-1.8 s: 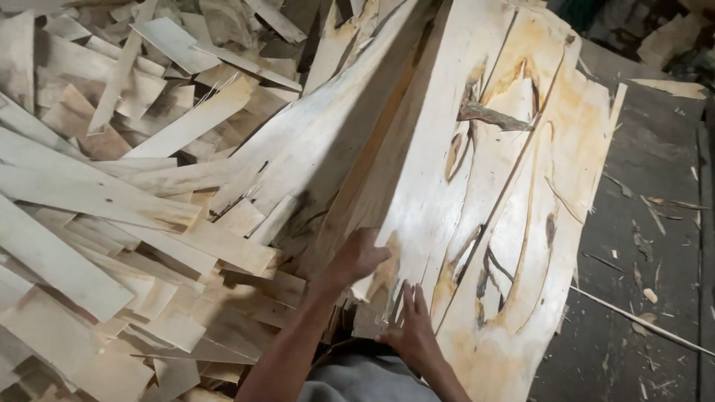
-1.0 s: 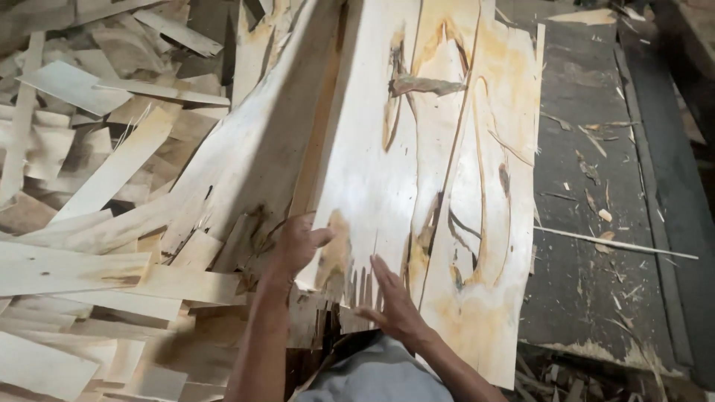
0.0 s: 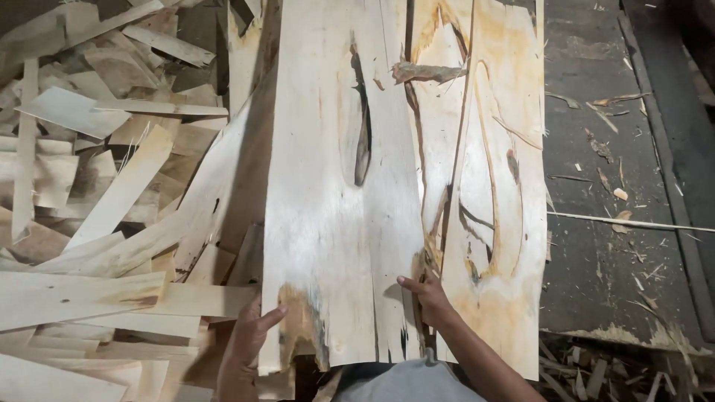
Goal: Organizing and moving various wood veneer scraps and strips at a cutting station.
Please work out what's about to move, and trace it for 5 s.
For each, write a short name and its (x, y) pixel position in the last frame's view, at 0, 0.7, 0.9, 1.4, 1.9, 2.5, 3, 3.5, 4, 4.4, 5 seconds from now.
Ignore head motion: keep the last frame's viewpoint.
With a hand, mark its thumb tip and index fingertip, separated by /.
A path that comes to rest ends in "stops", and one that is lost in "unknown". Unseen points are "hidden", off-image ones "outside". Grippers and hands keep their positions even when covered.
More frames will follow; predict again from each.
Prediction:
pale veneer sheet with oval knot hole: (341, 179) (375, 196) (422, 219) (538, 232) (546, 239) (608, 235) (625, 251) outside (661, 218) (633, 217) outside
left hand: (281, 304)/(286, 292) (362, 323)/(353, 313) (403, 342)/(395, 330) (498, 361)/(488, 346) (502, 340)/(492, 330) (581, 375)/(566, 352) (543, 334)/(536, 325) (642, 338)/(625, 319) (597, 333)/(585, 330) (628, 347)/(616, 353) (706, 363)/(685, 363)
right hand: (400, 278)/(404, 265) (470, 294)/(468, 281) (529, 307)/(521, 294) (614, 350)/(618, 337) (603, 369)/(612, 353) (664, 370)/(659, 361) (703, 390)/(693, 377) outside outside (707, 362)/(693, 354) outside

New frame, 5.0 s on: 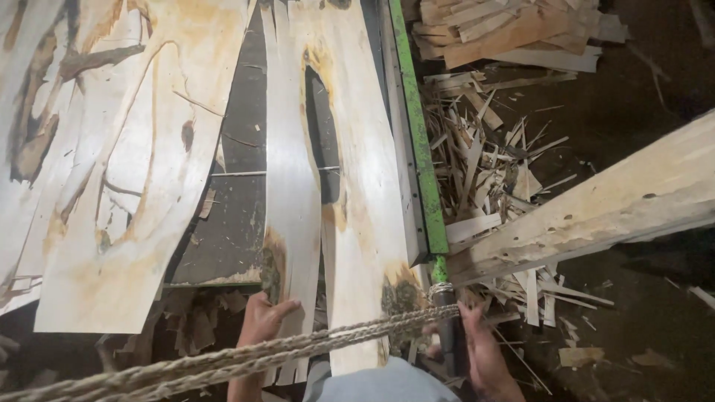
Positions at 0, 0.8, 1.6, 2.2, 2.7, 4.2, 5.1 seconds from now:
pale veneer sheet with oval knot hole: (332, 179) (327, 179) (321, 179) (318, 174) (293, 171) (327, 162) (329, 158)
green cutter blade lever with black handle: (422, 140) (421, 158) (419, 156) (398, 159) (384, 152) (416, 141) (416, 142)
left hand: (297, 299)/(291, 301) (296, 335)/(295, 355) (298, 342)/(291, 331) (300, 338)/(292, 327) (260, 339)/(257, 345) (289, 323)/(278, 312) (305, 311)/(296, 303)
right hand: (458, 308)/(440, 298) (428, 337)/(433, 311) (426, 349)/(431, 314) (405, 350)/(414, 318) (380, 351)/(388, 317) (420, 337)/(431, 300) (410, 339)/(418, 305)

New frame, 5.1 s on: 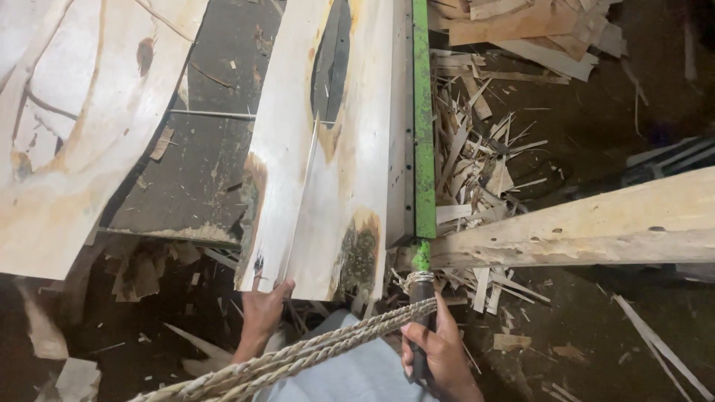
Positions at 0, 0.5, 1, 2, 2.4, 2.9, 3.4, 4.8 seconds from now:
pale veneer sheet with oval knot hole: (326, 128) (295, 131) (300, 122) (328, 140) (325, 139) (337, 155) (335, 163) (266, 150)
green cutter blade lever with black handle: (422, 123) (400, 118) (415, 127) hidden hidden hidden hidden (420, 127)
left hand: (290, 285)/(281, 277) (268, 295)/(254, 284) (266, 287)/(249, 268) (260, 302)/(274, 297) (274, 262)/(273, 262) (289, 298)/(284, 296) (281, 299)/(278, 293) (200, 283)/(234, 298)
right hand: (404, 324)/(411, 289) (377, 322)/(387, 285) (380, 322)/(391, 283) (402, 327)/(416, 307) (413, 331)/(423, 310) (419, 327)/(425, 304) (420, 327)/(425, 302) (384, 333)/(391, 299)

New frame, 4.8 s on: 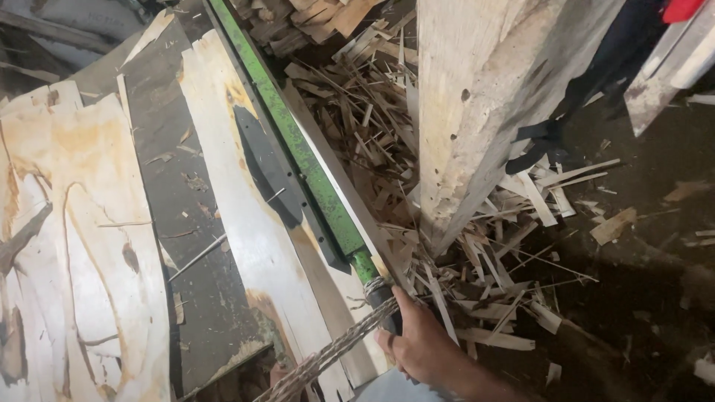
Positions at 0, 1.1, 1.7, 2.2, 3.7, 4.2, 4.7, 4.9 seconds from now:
pale veneer sheet with oval knot hole: (268, 223) (295, 207) (294, 214) (296, 200) (291, 191) (303, 197) (300, 200) (300, 202)
green cutter blade lever with black handle: (296, 151) (305, 140) (311, 149) (309, 135) (324, 132) stops
left hand: (283, 355)/(318, 352) (337, 326)/(336, 322) (333, 323)/(333, 321) (324, 318)/(315, 305) (310, 294)/(295, 286) (313, 280)/(316, 278) (307, 280)/(302, 271) (305, 280)/(300, 271)
right hand: (377, 334)/(383, 295) (417, 300)/(420, 279) (420, 304)/(420, 282) (421, 290)/(421, 276) (375, 283)/(377, 257) (406, 286)/(411, 259) (401, 285)/(406, 258) (402, 286)/(404, 259)

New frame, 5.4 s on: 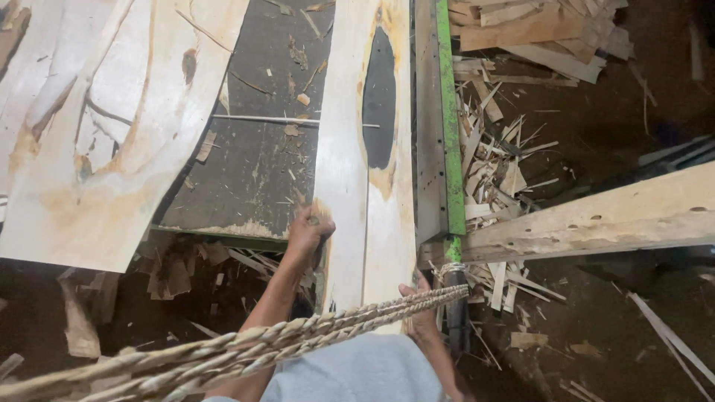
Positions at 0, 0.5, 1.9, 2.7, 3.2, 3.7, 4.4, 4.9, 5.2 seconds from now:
pale veneer sheet with oval knot hole: (366, 162) (375, 165) (361, 160) (333, 145) (339, 153) (381, 163) (335, 167) (355, 157) (365, 171)
green cutter blade lever with black handle: (449, 123) (449, 123) (453, 119) (448, 122) (451, 126) (471, 117) (447, 118) (428, 115) (432, 122)
left hand: (333, 222)/(324, 206) (338, 221)/(330, 201) (329, 242)/(322, 224) (310, 240)/(304, 224) (311, 236)/(304, 216) (346, 240)/(341, 225) (302, 246)/(300, 229) (331, 251)/(325, 236) (348, 272)/(341, 259)
right hand: (401, 285)/(411, 266) (405, 290)/(414, 273) (439, 310)/(442, 281) (422, 315)/(431, 280) (422, 317)/(432, 282) (459, 317)/(462, 279) (446, 315)/(449, 283) (429, 310)/(433, 282) (437, 316)/(441, 287)

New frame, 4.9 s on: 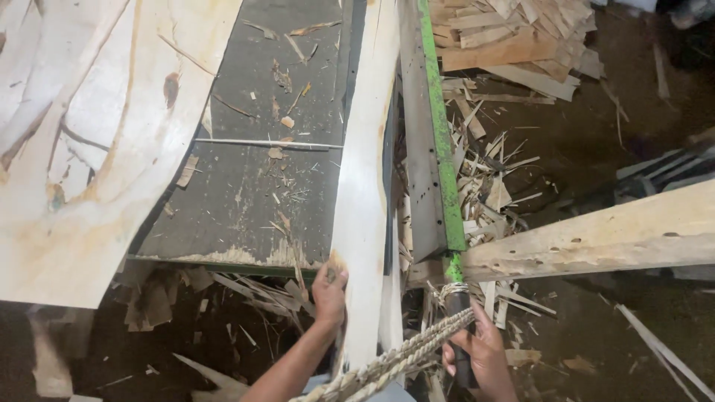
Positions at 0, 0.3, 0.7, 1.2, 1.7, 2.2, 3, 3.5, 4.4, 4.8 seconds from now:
pale veneer sheet with oval knot hole: (363, 179) (372, 191) (385, 183) (381, 185) (382, 183) (386, 189) (307, 182) (178, 181) (232, 167) (241, 176)
green cutter blade lever with black handle: (439, 140) (443, 144) (454, 143) (452, 140) (460, 138) (475, 153) stops
plain pale veneer offcut strip: (391, 307) (391, 307) (391, 307) (391, 307) (391, 307) (391, 307) (461, 290) (440, 321) (572, 263) (590, 178)
left hand: (345, 272)/(337, 258) (362, 292)/(354, 279) (373, 290)/(368, 279) (374, 290)/(368, 279) (367, 295)/(361, 284) (371, 286)/(364, 276) (243, 303)/(240, 291) (195, 317)/(186, 307) (252, 301)/(218, 288) (265, 295)/(233, 284)
right hand: (451, 328)/(452, 300) (458, 333)/(459, 303) (448, 323)/(459, 297) (450, 319)/(465, 292) (462, 312)/(477, 284) (408, 341)/(409, 327) (382, 331)/(388, 320) (421, 393)/(428, 383) (505, 360)/(512, 358) (580, 215)/(578, 202)

